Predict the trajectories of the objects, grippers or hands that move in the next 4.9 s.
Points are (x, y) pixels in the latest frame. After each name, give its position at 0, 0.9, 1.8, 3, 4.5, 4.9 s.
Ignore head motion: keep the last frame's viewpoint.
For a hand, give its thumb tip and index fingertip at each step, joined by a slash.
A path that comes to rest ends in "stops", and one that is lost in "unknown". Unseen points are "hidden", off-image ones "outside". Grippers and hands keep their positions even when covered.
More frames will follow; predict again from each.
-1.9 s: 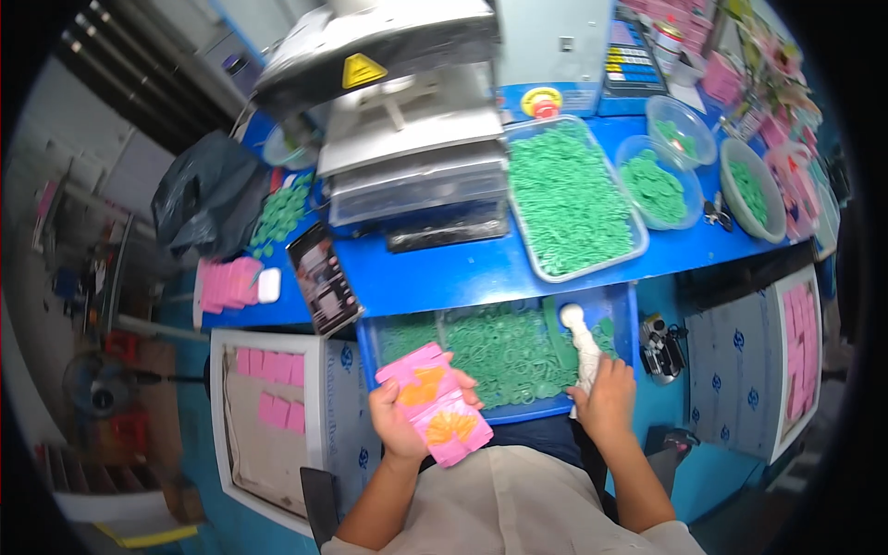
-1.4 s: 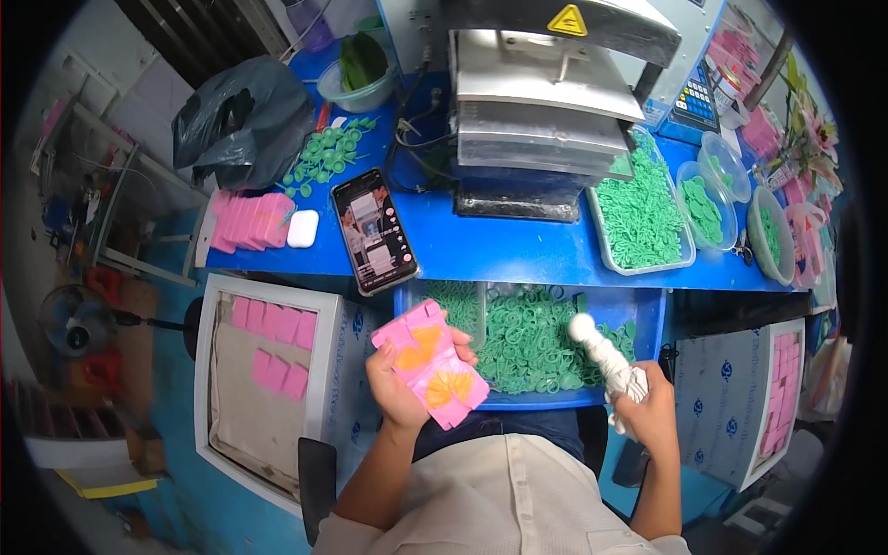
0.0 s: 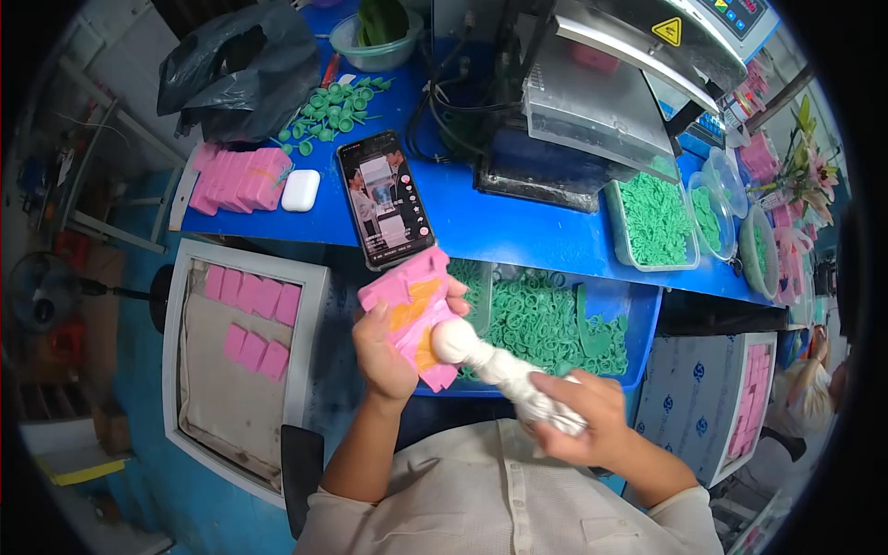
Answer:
large pink rubber mold with red writing: (413, 316) (452, 348) (473, 364) (522, 379) (678, 357) (627, 399)
white cloth powder pouch: (506, 375) (500, 358) (616, 344) stops
clear acrylic plate: (597, 108) (597, 108) (597, 108) (597, 108) (615, 139) (565, 331)
small pink rubber mold: (594, 57) (594, 57) (594, 57) (594, 57) (599, 83) (579, 279)
left hand: (363, 296)/(434, 262) (402, 301)/(469, 280) (435, 326)/(488, 324) (514, 395)/(505, 367) (571, 161)/(598, 193) (523, 402)/(544, 382)
right hand: (551, 438)/(562, 387) (552, 423)/(555, 387) (618, 380)/(634, 353) (563, 375)/(546, 367) (695, 394)/(680, 324) (632, 442)/(632, 351)

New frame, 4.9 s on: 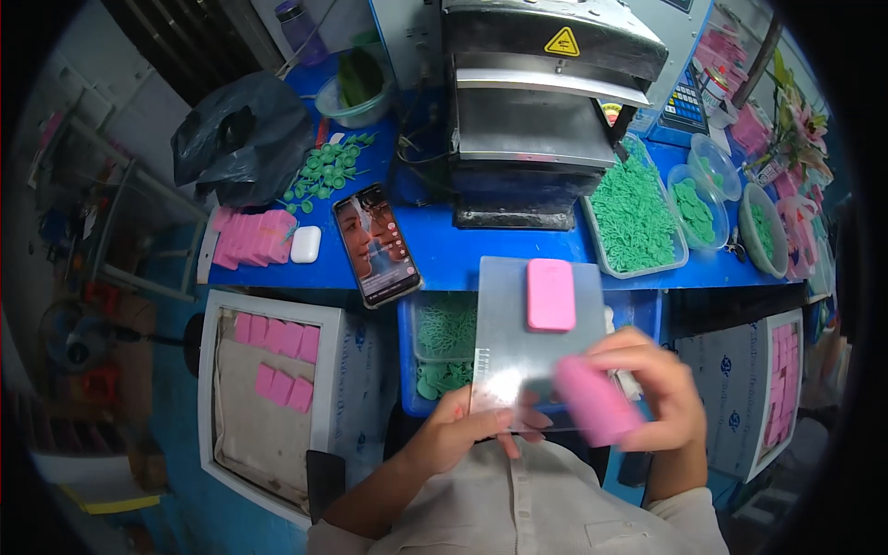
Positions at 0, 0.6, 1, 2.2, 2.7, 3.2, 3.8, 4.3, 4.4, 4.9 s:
large pink rubber mold with red writing: (598, 401) (519, 380) (540, 405) (474, 321) (475, 301) (510, 280) (518, 209) (564, 175) (564, 171) (541, 124)
clear acrylic plate: (538, 344) (500, 392) (491, 422) (493, 357) (496, 337) (520, 339) (527, 284) (560, 258) (559, 252) (542, 190)
small pink rubber mold: (549, 294) (527, 262) (527, 262) (527, 262) (527, 262) hidden hidden hidden hidden hidden
left hand: (504, 412)/(529, 393) (477, 470)/(500, 451) (485, 484)/(505, 466) (451, 454)/(475, 429) (446, 447)/(471, 418) (457, 452)/(491, 417) (460, 405)/(497, 369) (510, 369)/(546, 339) (508, 364)/(547, 336) (511, 260)/(546, 254)
right hand: (608, 443)/(599, 355) (526, 418)/(544, 334) (549, 438)/(568, 376) (659, 124)/(683, 131) (657, 121)/(684, 123) unknown

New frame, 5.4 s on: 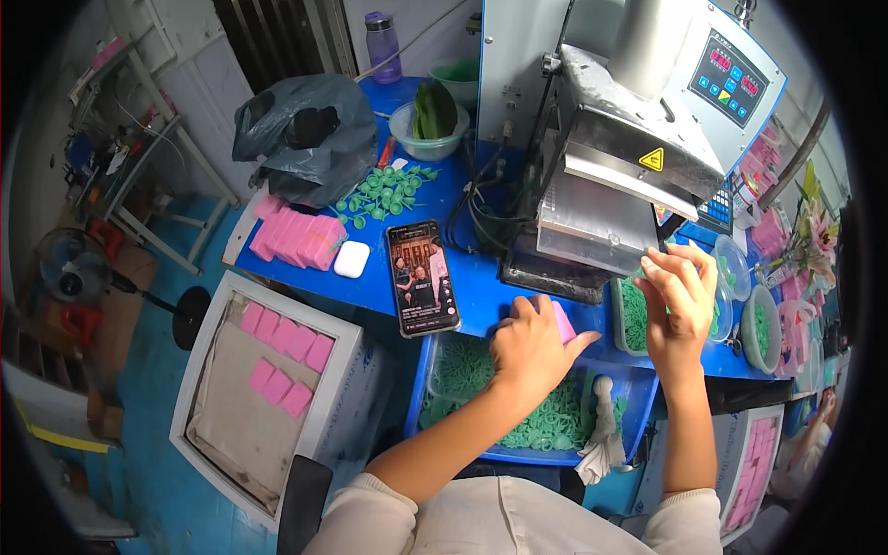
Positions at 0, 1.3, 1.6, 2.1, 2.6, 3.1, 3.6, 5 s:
clear acrylic plate: (599, 219) (606, 199) stops
small pink rubber mold: (561, 323) (245, 362) (248, 368) (248, 368) (248, 368) (248, 368) (248, 368) hidden
small pink rubber mold with round cavity: (319, 352) (319, 352) (319, 352) (300, 334) (294, 338) (294, 338) (296, 336) (526, 444)
small pink rubber mold: (300, 343) (300, 343) (300, 343) (274, 330) (274, 333) (274, 333) hidden hidden
small pink rubber mold: (283, 334) (283, 334) (283, 334) (261, 326) (260, 328) (260, 328) hidden hidden
small pink rubber mold: (297, 400) (297, 400) (297, 400) (297, 400) (299, 400) (265, 368) hidden hidden
small pink rubber mold: (277, 387) (277, 387) (277, 387) (267, 378) (257, 370) (248, 362) hidden hidden
left hand: (590, 336)/(535, 314) (253, 368)/(247, 351) (293, 363)/(278, 340) (308, 340)/(292, 325) (306, 373)/(289, 352) (278, 384)/(268, 360) (307, 345)/(288, 332) (516, 483)/(518, 452)
right hand: (645, 283)/(649, 265) (659, 270)/(655, 249) unknown

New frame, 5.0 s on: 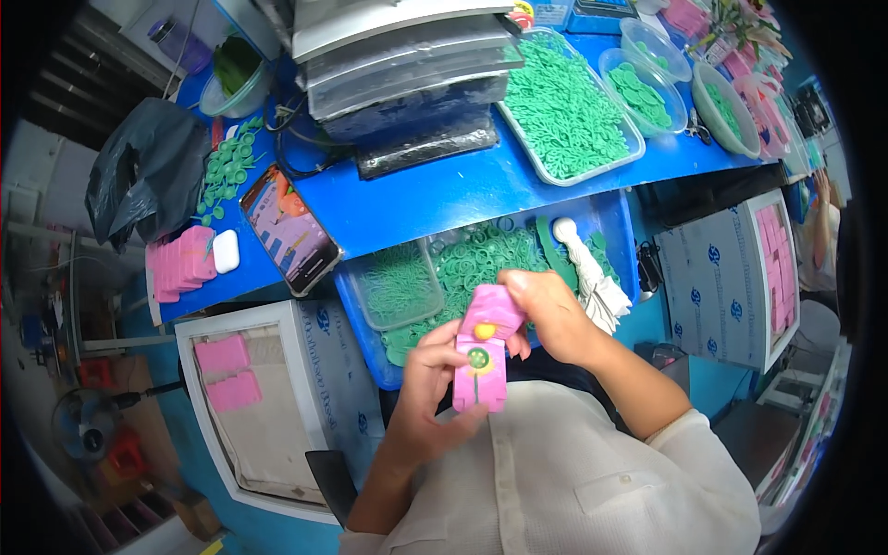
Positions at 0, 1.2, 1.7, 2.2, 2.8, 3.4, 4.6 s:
small pink rubber mold with round cavity: (484, 350) (437, 350) (428, 336) (366, 314) (380, 325) (386, 322) (366, 308)
green wax piece with stem: (479, 359) (452, 376) (472, 385) (492, 325) (498, 350) (481, 352) (461, 329)
left hand: (491, 402)/(475, 366) (489, 388)/(457, 341) (481, 369)/(450, 330) (459, 358)/(406, 283) (481, 369)/(422, 287) (475, 368)/(426, 283) (454, 337)/(401, 272)
right hand: (507, 276)/(501, 322) (494, 383)/(480, 364) (476, 389)/(466, 371) (494, 347)/(501, 353) (508, 370)/(507, 379) (490, 386)/(506, 367) (502, 356)/(499, 348)

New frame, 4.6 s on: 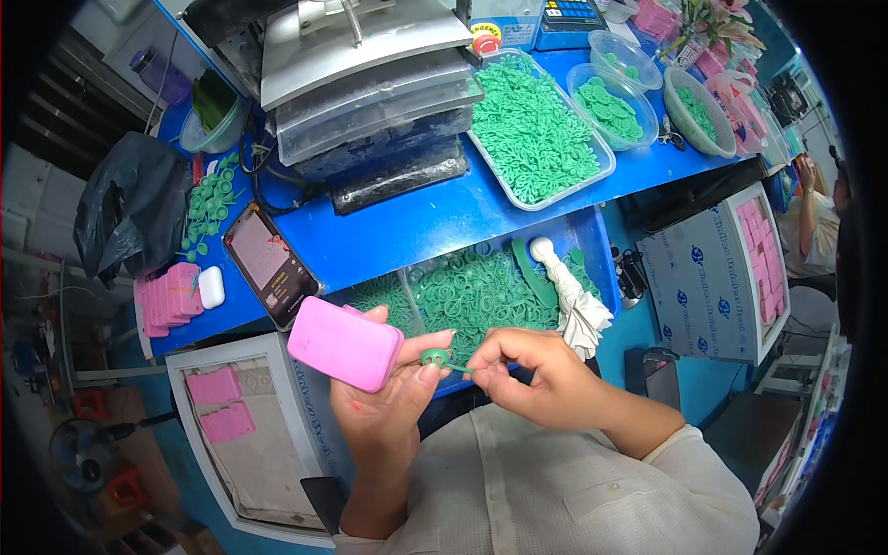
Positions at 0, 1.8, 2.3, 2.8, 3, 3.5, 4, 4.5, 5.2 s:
white cloth powder pouch: (570, 293) (570, 293) (570, 293) (570, 293) (564, 288) (564, 302) (598, 337) (483, 362) (480, 336)
small pink rubber mold with round cavity: (344, 344) (220, 306) (214, 324) (231, 307) (296, 347) (351, 362) (373, 365) (377, 368) (413, 368)
left hand: (429, 368)/(376, 308) (267, 298)/(240, 287) (205, 352)/(220, 304) (211, 337)/(237, 297) (299, 366)/(298, 317) (415, 388)/(318, 317) (435, 400)/(339, 321) (436, 402)/(330, 313) (449, 404)/(368, 299)
right hand: (477, 382)/(475, 374) (478, 328)/(477, 318) (714, 112)/(713, 129) (576, 285)/(588, 271) (566, 314)/(581, 279) (591, 335)/(593, 289) (553, 393)/(529, 361) (574, 376)/(535, 349) (556, 354)/(525, 323)

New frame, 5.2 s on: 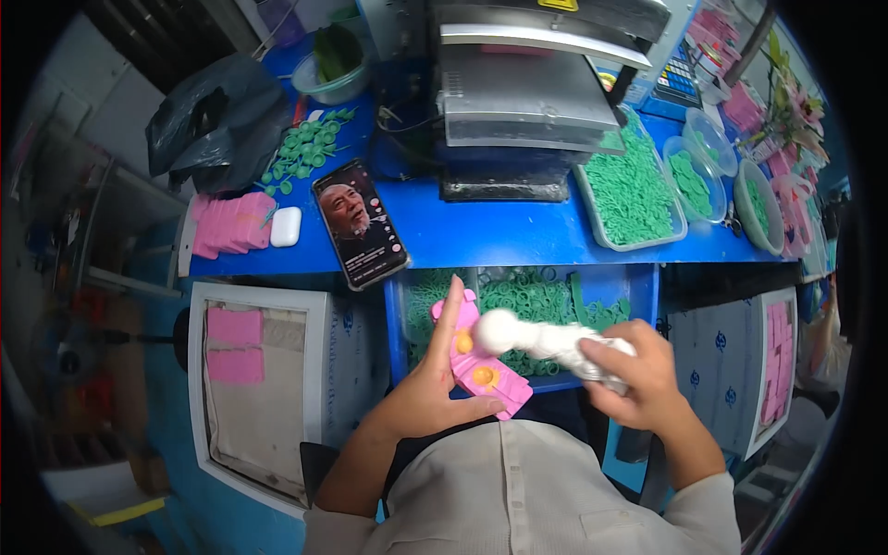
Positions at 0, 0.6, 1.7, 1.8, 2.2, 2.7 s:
large pink rubber mold with red writing: (518, 50) (518, 50) (518, 50) (518, 50) (543, 90) (513, 235)
white cloth powder pouch: (552, 343) (605, 325) (624, 318) stops
clear acrylic plate: (527, 100) (527, 100) (527, 100) (527, 100) (551, 172) (517, 330)
small pink rubber mold with round cavity: (479, 358) (504, 356) (583, 351) (594, 350) (661, 322) (541, 324)
left hand: (502, 399)/(454, 283) (510, 374)/(493, 309) (486, 180)/(514, 192) (459, 124)/(513, 155) (504, 254)/(543, 268) (491, 408)/(507, 370)
right hand: (600, 381)/(589, 343) (593, 349)/(607, 306) (564, 388)/(591, 314) (574, 386)/(600, 318) (665, 349)/(663, 293) (534, 375)/(529, 286)

